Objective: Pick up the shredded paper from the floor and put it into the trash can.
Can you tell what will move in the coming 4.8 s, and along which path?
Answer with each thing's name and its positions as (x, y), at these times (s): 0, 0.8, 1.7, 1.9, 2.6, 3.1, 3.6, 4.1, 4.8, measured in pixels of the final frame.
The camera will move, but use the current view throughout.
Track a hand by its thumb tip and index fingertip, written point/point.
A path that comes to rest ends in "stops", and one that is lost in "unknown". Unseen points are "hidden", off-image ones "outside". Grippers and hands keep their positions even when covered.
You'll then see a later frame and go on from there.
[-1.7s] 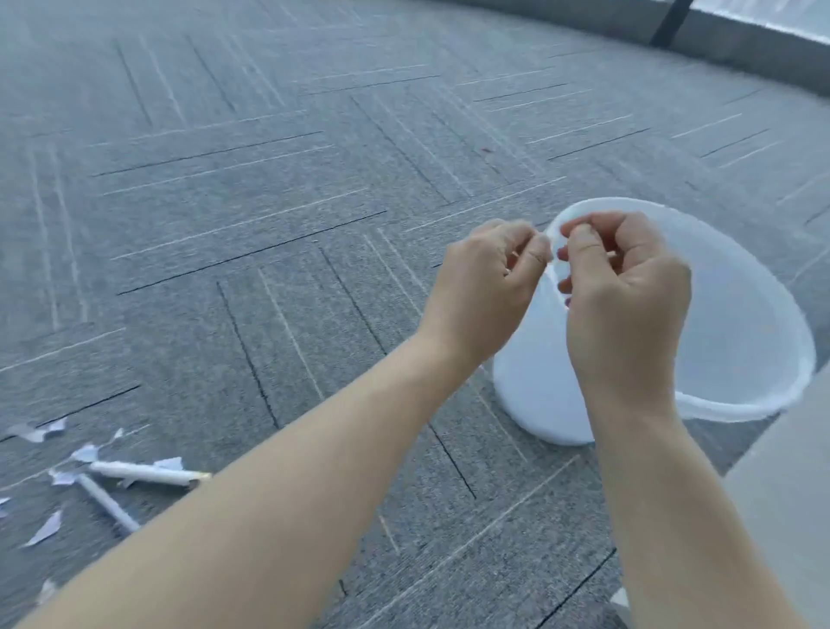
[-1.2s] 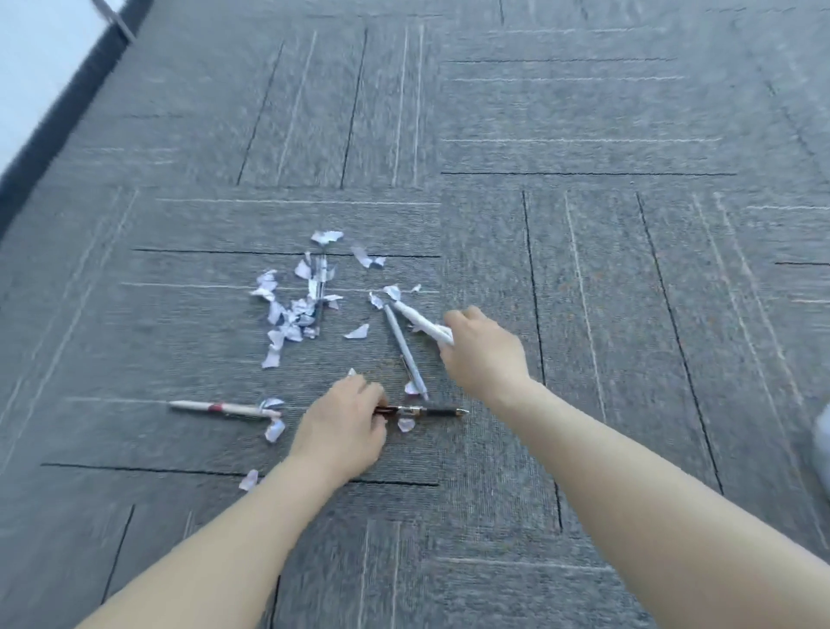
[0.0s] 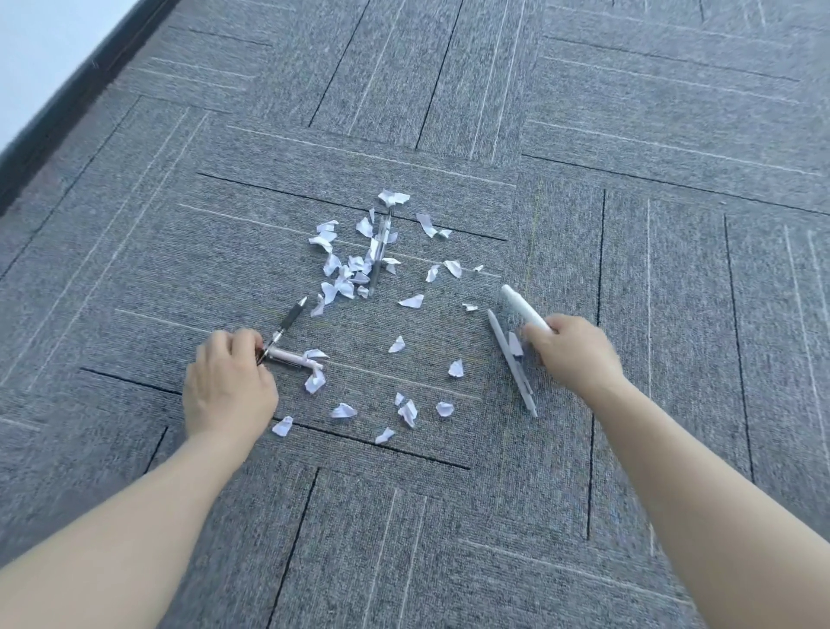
shredded white paper scraps: (357, 272) (357, 272) (374, 279) (386, 315) (388, 326) (390, 341) (400, 336) (405, 349) (427, 370)
thick white marker: (532, 318) (543, 299) stops
light blue pen: (512, 362) (512, 338) (498, 335) stops
black pen: (281, 329) (301, 348) stops
left hand: (258, 366)/(254, 346) (329, 337)/(321, 342) (356, 287)/(348, 248) (349, 300)/(361, 305) (333, 279)/(341, 257) (335, 248)/(362, 227) (355, 291)/(360, 266) (355, 324)/(364, 300) (406, 373)/(412, 353)
right hand: (532, 324)/(536, 347) (511, 326)/(511, 336) (406, 290)/(412, 256) (405, 337)/(388, 319) (395, 266)/(385, 227) (394, 232)/(382, 211) (396, 254)/(401, 224) (454, 245)/(463, 220) (498, 244)/(492, 236)

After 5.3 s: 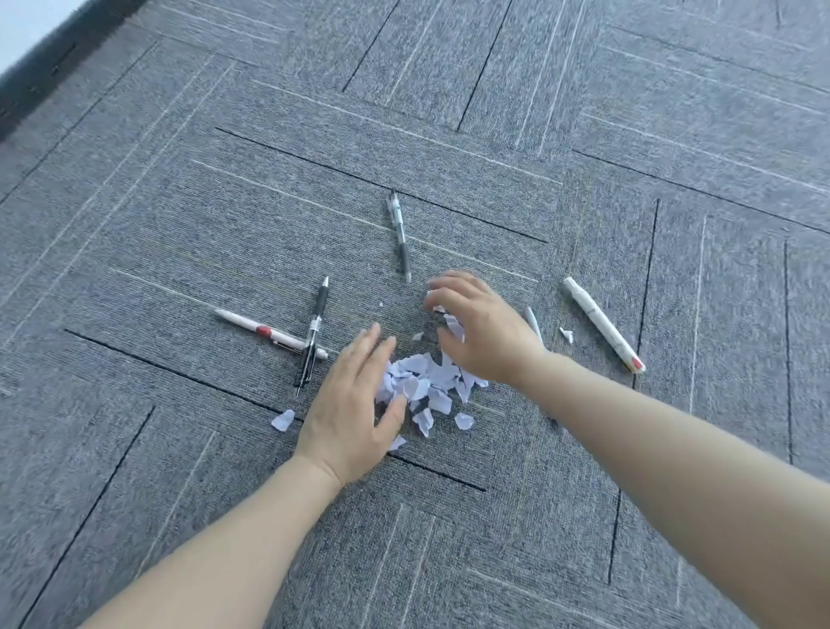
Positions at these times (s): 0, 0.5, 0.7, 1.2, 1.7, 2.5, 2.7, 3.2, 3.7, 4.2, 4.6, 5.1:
shredded white paper scraps: (428, 380) (442, 377) (437, 381) (430, 380) (430, 384) (431, 386) (419, 359) (443, 370) outside (466, 389) stops
left hand: (407, 392)/(394, 336) (397, 392)/(403, 353) (378, 403)/(382, 369) (321, 424)/(323, 390) (390, 385)/(402, 362) (458, 422)/(416, 333) (438, 385)/(417, 340) (464, 374)/(454, 371) unknown
right hand: (443, 326)/(428, 308) (573, 334)/(576, 318) (577, 327)/(575, 333) (553, 335)/(554, 329) (454, 333)/(428, 308) (419, 402)/(422, 327) (424, 363)/(431, 342) (486, 365)/(486, 364) unknown

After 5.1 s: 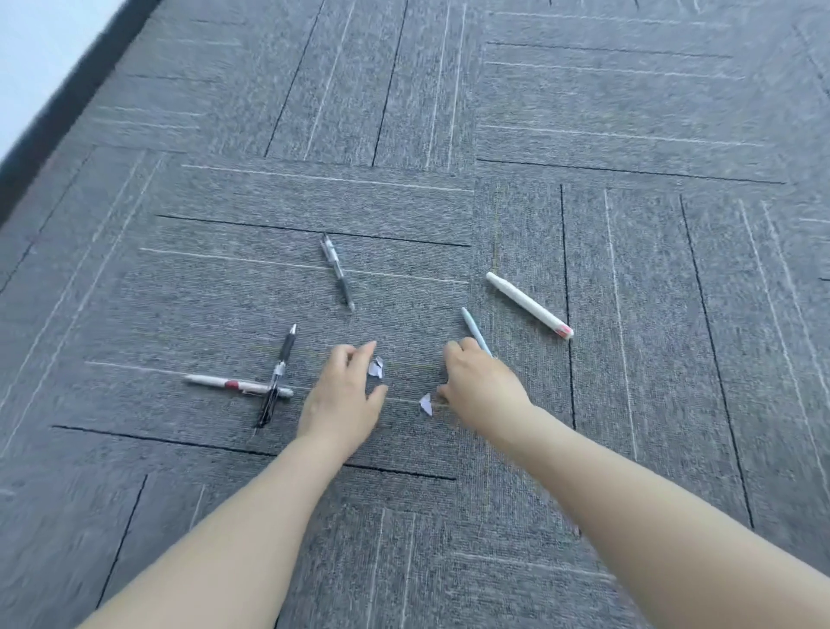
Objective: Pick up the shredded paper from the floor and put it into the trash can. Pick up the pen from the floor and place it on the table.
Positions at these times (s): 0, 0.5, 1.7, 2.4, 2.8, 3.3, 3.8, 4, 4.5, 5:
shredded white paper scraps: (425, 403) (426, 403) hidden hidden hidden hidden hidden hidden hidden outside
thick white marker: (529, 305) (529, 305) (529, 305) (529, 305) (511, 289) (455, 320) (334, 264) (343, 288) (573, 204) hidden
light blue pen: (476, 333) (476, 333) (476, 333) (476, 333) (476, 333) (468, 378) (383, 340) (349, 325) (556, 269) hidden
black pen: (276, 376) (276, 376) (276, 376) (276, 376) (290, 345) (236, 360) (239, 366) (258, 332) (456, 199) hidden
white pen with red band: (237, 385) (237, 385) (237, 385) (237, 385) (237, 385) (245, 388) (251, 360) (272, 330) (476, 196) hidden
clear pen with gray grip: (337, 271) (337, 271) (337, 271) (337, 271) (337, 271) (337, 271) (326, 255) (326, 277) (548, 183) hidden
left hand: (385, 379)/(370, 338) (368, 353)/(364, 362) outside (710, 298)/(715, 299) (312, 350)/(289, 337) (235, 366)/(230, 371) (244, 365)/(234, 381) (257, 334)/(253, 344) (477, 170)/(490, 180) unknown
right hand: (439, 382)/(451, 366) (441, 385)/(438, 389) outside (779, 279)/(769, 281) (524, 306)/(529, 290) (455, 326)/(464, 339) (334, 278)/(349, 277) (314, 293)/(329, 302) (532, 195)/(519, 201) unknown

